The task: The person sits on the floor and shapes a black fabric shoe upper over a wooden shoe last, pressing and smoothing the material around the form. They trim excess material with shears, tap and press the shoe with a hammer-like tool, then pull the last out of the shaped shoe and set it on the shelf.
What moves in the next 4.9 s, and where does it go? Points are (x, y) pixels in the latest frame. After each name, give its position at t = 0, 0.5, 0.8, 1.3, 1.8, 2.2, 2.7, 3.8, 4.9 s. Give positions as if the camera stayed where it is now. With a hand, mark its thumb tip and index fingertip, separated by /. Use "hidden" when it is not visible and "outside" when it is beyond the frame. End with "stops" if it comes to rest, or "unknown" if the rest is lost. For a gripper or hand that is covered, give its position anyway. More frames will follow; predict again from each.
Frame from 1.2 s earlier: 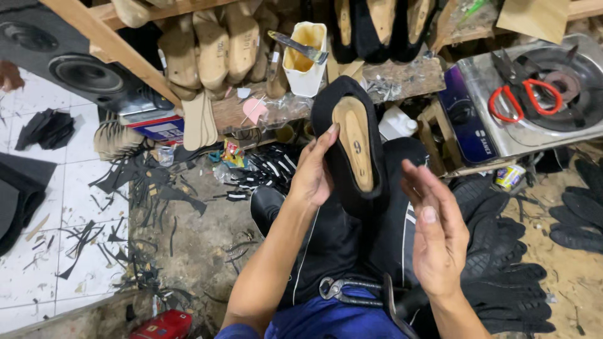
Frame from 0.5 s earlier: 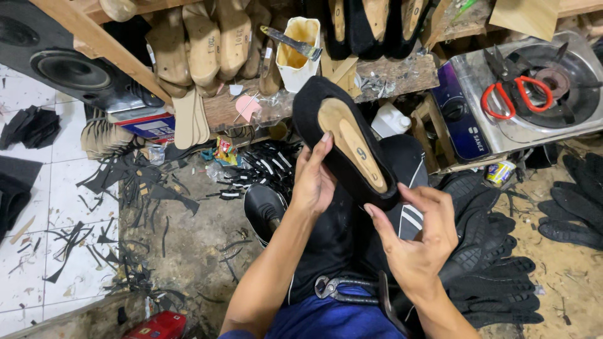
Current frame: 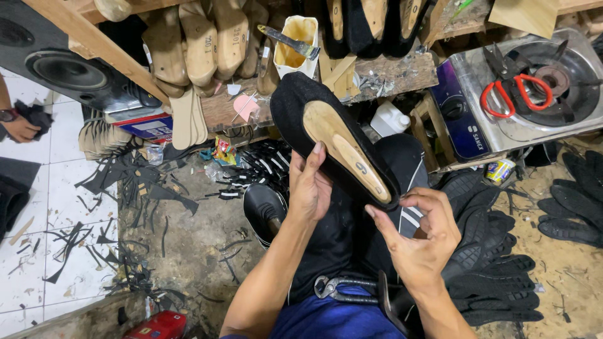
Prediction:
wooden shoe last with black fabric upper: (335, 141) (370, 271) (370, 277) (368, 283) (368, 281) (376, 277) (374, 132) (364, 152) (365, 151)
metal lasting pliers: (342, 288) (342, 288) (342, 288) hidden hidden hidden (339, 289) (427, 177) (439, 162)
left hand: (318, 149)/(314, 129) (357, 278)/(353, 218) (346, 248)/(348, 226) (338, 232)/(331, 242) (342, 238)/(337, 241) (346, 236)/(389, 235) (395, 160)/(383, 152) (377, 169)/(392, 141) (392, 166)/(406, 129)
right hand: (371, 212)/(403, 203) (407, 230)/(397, 219) (408, 241)/(413, 237) (413, 243)/(421, 246) (408, 240)/(413, 239) (406, 235)/(387, 226) (343, 298)/(347, 274) (401, 196)/(408, 195) (415, 180)/(415, 182)

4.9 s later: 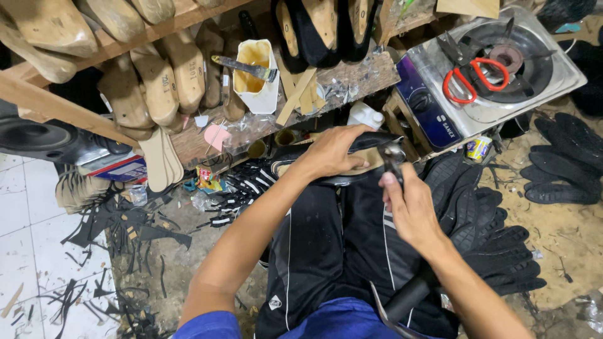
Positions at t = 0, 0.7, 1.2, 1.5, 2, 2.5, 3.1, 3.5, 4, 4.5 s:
wooden shoe last with black fabric upper: (337, 156) (313, 119) (324, 157) (332, 163) (327, 163) (327, 158) (329, 157) (332, 160) (346, 189) (315, 180)
metal lasting pliers: (394, 168) (403, 179) (338, 201) (342, 212) (323, 200) (315, 197) (324, 191) (312, 209) (315, 273) (315, 273)
left hand: (366, 166)/(373, 129) (310, 134)/(283, 109) (298, 183)/(290, 161) (309, 203)/(306, 181) (297, 191)/(294, 169) (301, 177)/(298, 157) (305, 193)/(297, 156) (302, 191)/(296, 157) (289, 206)/(285, 183) (317, 200)/(310, 174)
right hand: (389, 178)/(390, 179) (399, 172)/(393, 169) (336, 222)/(334, 210) (338, 233)/(339, 220) (320, 214)/(330, 208) (315, 210)/(326, 202) (327, 205)/(337, 201) (315, 228)/(327, 223) (386, 167)/(381, 154) (331, 250)/(345, 212)

